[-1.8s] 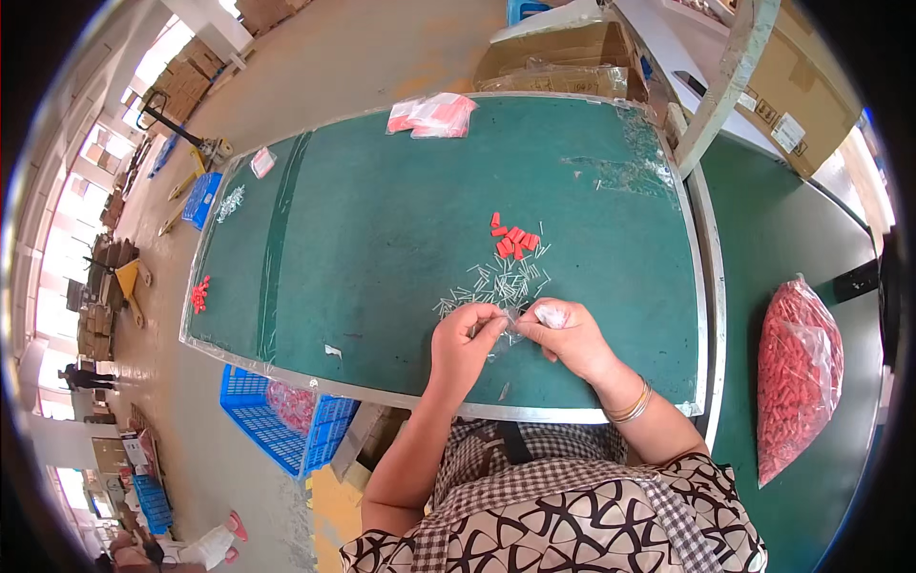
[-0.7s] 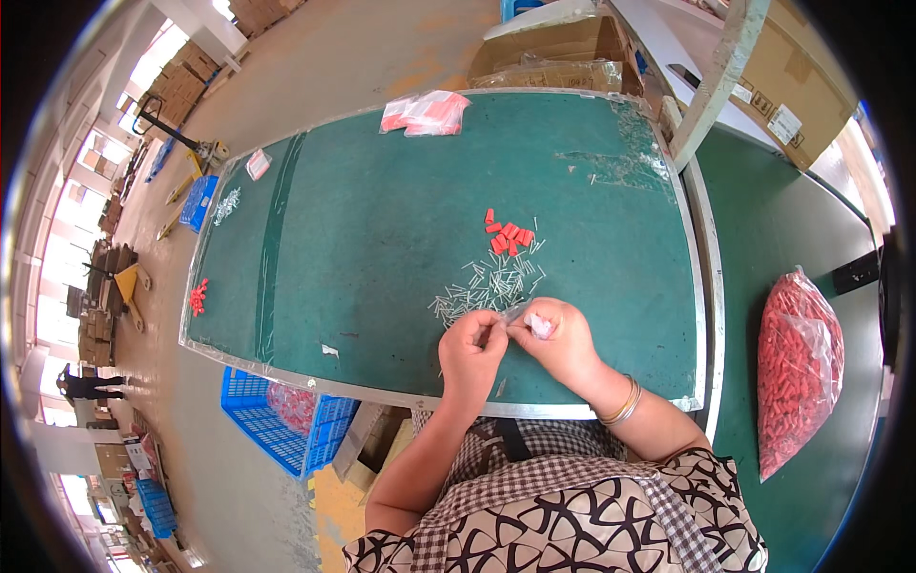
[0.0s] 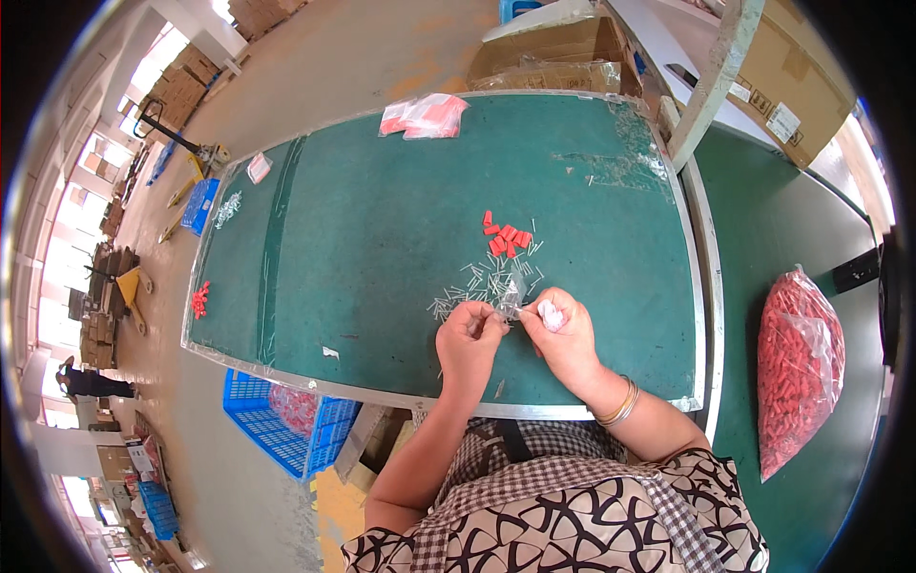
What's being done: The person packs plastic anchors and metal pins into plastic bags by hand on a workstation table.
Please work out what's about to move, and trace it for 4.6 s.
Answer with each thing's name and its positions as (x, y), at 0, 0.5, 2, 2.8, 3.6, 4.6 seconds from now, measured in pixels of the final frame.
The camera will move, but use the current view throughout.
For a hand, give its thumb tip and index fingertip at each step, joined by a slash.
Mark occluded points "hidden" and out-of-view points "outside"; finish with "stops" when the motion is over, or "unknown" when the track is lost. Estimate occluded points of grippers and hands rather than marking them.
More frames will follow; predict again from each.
small clear zip bag: (511, 299) (524, 294) (518, 317) (517, 315) (514, 319) (528, 306)
pinch of metal pins: hidden hidden hidden (463, 297) (499, 310) hidden
left hand: (494, 318)/(495, 314) (504, 312)/(498, 296) (478, 319)/(474, 315) (471, 304)/(472, 296) (498, 316)/(495, 307) (492, 261)/(494, 250)
right hand: (521, 319)/(532, 323) (526, 329)/(541, 326) (519, 339)/(516, 305) (516, 337)/(515, 306) (513, 340)/(512, 308) (522, 323)/(523, 295)

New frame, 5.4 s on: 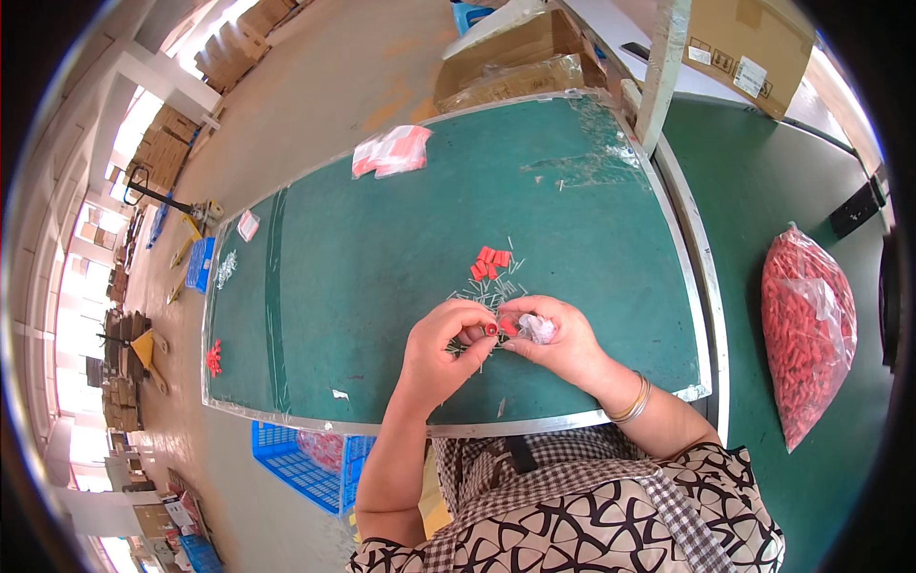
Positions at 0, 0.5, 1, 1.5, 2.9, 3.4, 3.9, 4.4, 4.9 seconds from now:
red plastic anchors: (495, 328) (516, 332) (502, 345) (507, 342) hidden hidden hidden hidden hidden
left hand: (491, 339)/(490, 327) (502, 335)/(494, 321) (490, 336)/(491, 329) (492, 335)/(489, 329) (428, 406)/(421, 399) (492, 339)/(490, 336) (482, 338)/(473, 337) (500, 335)/(498, 324) (491, 334)/(490, 330)
right hand: (509, 346)/(505, 310) (508, 345)/(506, 309) (514, 331)/(512, 321) (514, 335)/(514, 333) (524, 314)/(510, 307) (531, 304)/(520, 293) (505, 336)/(507, 324) (513, 330)/(511, 333) (512, 327)/(514, 337)

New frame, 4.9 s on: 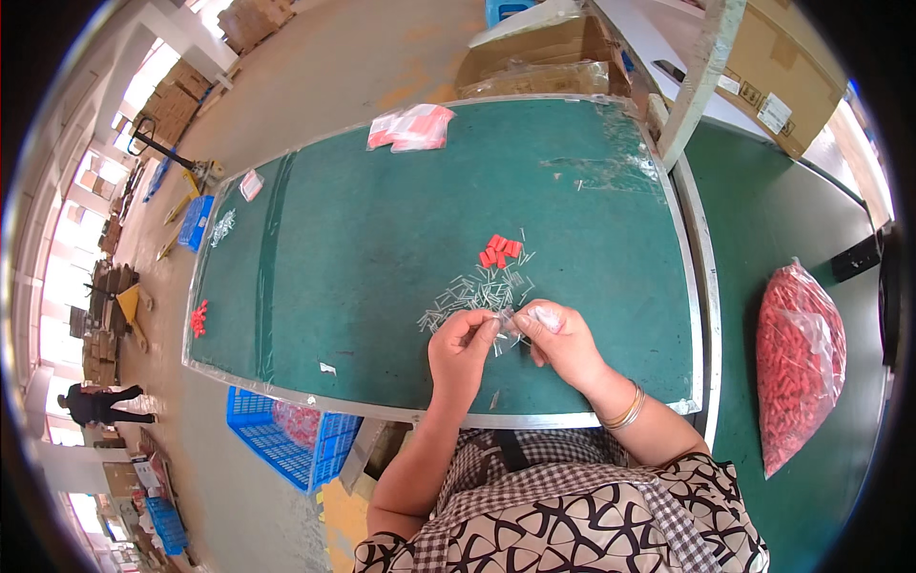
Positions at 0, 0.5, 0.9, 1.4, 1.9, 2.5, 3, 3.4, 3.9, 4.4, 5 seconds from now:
bundle of small plastic bags: (545, 318) (545, 322) (538, 330) (537, 334) (535, 336) (519, 354) (515, 355) (523, 351) (525, 347) (523, 347) (530, 341)
small clear zip bag: (505, 328) (499, 326) (502, 317) (516, 314) (515, 307) (498, 352) (497, 342) (500, 344) (503, 340) (503, 340) (509, 336)
pinch of metal pins: hidden hidden hidden hidden hidden hidden hidden hidden hidden (456, 278) (461, 298)
left hand: (494, 323)/(492, 319) (481, 316)/(477, 310) (499, 336)/(493, 327) (499, 333)/(499, 329) (501, 323)/(498, 314) (493, 348)/(490, 315) (492, 340)/(487, 310) (432, 304)/(427, 293) (434, 294)/(430, 293) (451, 281)/(448, 278) (461, 305)/(463, 302)
right hand: (518, 318)/(517, 329) (511, 333)/(518, 338) (514, 333)/(518, 329) (514, 338)/(515, 332) (520, 332)/(533, 335) (502, 370)/(492, 331) (498, 365)/(499, 318) stops

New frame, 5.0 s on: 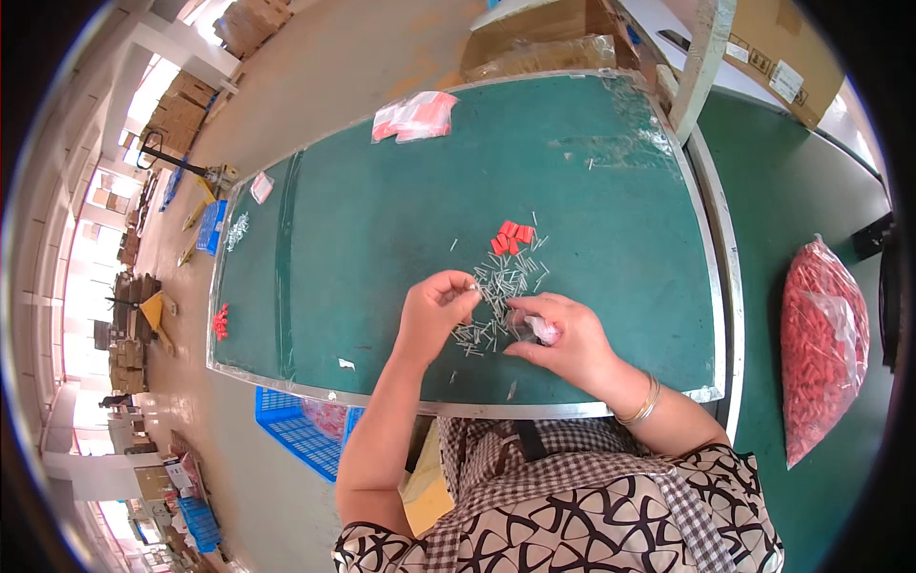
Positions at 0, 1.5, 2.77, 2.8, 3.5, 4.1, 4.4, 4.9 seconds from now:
bundle of small plastic bags: (544, 329) (549, 319) (557, 317) (557, 317) (552, 319) (551, 320) (556, 318) (556, 314)
red plastic anchors: hidden (492, 264) (515, 337) (516, 338) (520, 340) (521, 339) (514, 331) (510, 331)
left hand: (473, 295)/(475, 292) (494, 275)/(493, 257) (504, 324)/(502, 317) (504, 325)/(503, 317) (506, 326)/(504, 320) (504, 331)/(503, 322) (497, 330)/(496, 322) (495, 331)/(493, 327)
right hand: (513, 351)/(513, 306) (516, 342)/(518, 296) (527, 319)/(525, 309) (527, 318)/(525, 311) (526, 323)/(528, 321) (525, 330)/(526, 326) (527, 320)/(529, 318) (526, 327)/(524, 328)

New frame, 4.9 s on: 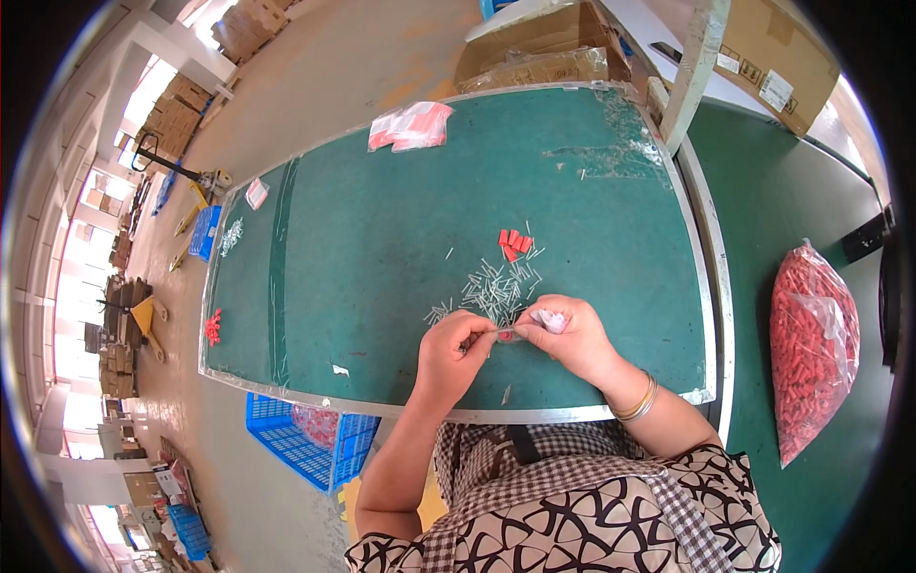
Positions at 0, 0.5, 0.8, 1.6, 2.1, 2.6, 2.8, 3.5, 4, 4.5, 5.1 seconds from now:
bundle of small plastic bags: (551, 319) (549, 322) (552, 333) (558, 300) (554, 299) (554, 317) (551, 318) (563, 305) (557, 311) (589, 289) (587, 286)
small clear zip bag: (507, 335) (506, 334) (489, 369) hidden hidden hidden hidden hidden hidden hidden hidden
small clear zip bag: hidden hidden hidden hidden hidden hidden hidden (518, 329) (500, 312) (547, 306) (547, 311)
red plastic anchors: (505, 337) (506, 335) (485, 370) hidden hidden hidden hidden hidden hidden hidden hidden
left hand: (490, 337)/(489, 333) (491, 337)/(488, 333) (471, 383)/(464, 379) (426, 452)/(431, 439) outside (541, 452)/(536, 429) (544, 358)/(533, 350) (504, 329)/(504, 336) (476, 314)/(478, 315) (527, 312)/(520, 301) (528, 305)/(528, 305)
right hand: (521, 333)/(520, 333) (523, 330)/(521, 329) (522, 347)/(520, 348) (540, 308)/(531, 310) (535, 309)/(526, 309) (549, 302)/(526, 287) (546, 306)/(523, 290) (545, 291)/(535, 274) (525, 318)/(541, 332) (561, 292)/(560, 293) (557, 284)/(577, 299)

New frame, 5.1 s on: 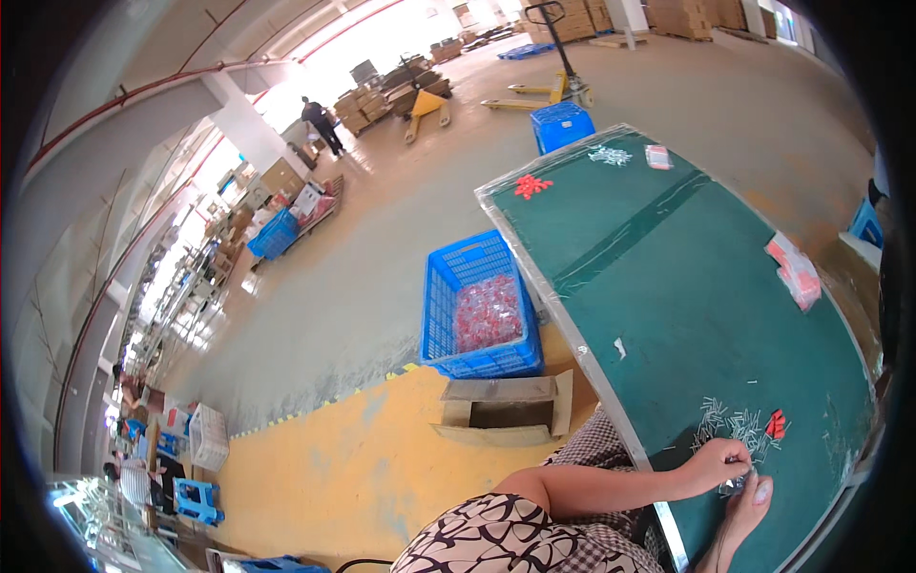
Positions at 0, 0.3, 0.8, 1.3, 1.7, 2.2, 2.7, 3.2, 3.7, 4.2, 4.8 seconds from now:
bundle of small plastic bags: (761, 494) (762, 485) (762, 484) (766, 487) (765, 485) (762, 491) (758, 488) (752, 488) (751, 488) (740, 486) (732, 491)
left hand: (744, 465)/(742, 465) (743, 465)/(741, 462) (744, 464)/(741, 464) (747, 462)/(745, 457) (747, 460)/(745, 454) (742, 470)/(739, 464) (740, 465)/(738, 462) (744, 453)/(744, 448) (739, 461)/(747, 450) (735, 457)/(750, 431) (717, 479)/(746, 446)
right hand: (756, 473)/(749, 494) (758, 470)/(749, 483) (753, 475)/(750, 479) (752, 473)/(748, 480) (752, 472)/(748, 480) (750, 473)/(750, 479) (749, 471)/(748, 480) (745, 468)/(747, 488) (740, 468)/(744, 480) (729, 471)/(753, 448) (712, 487)/(733, 456)

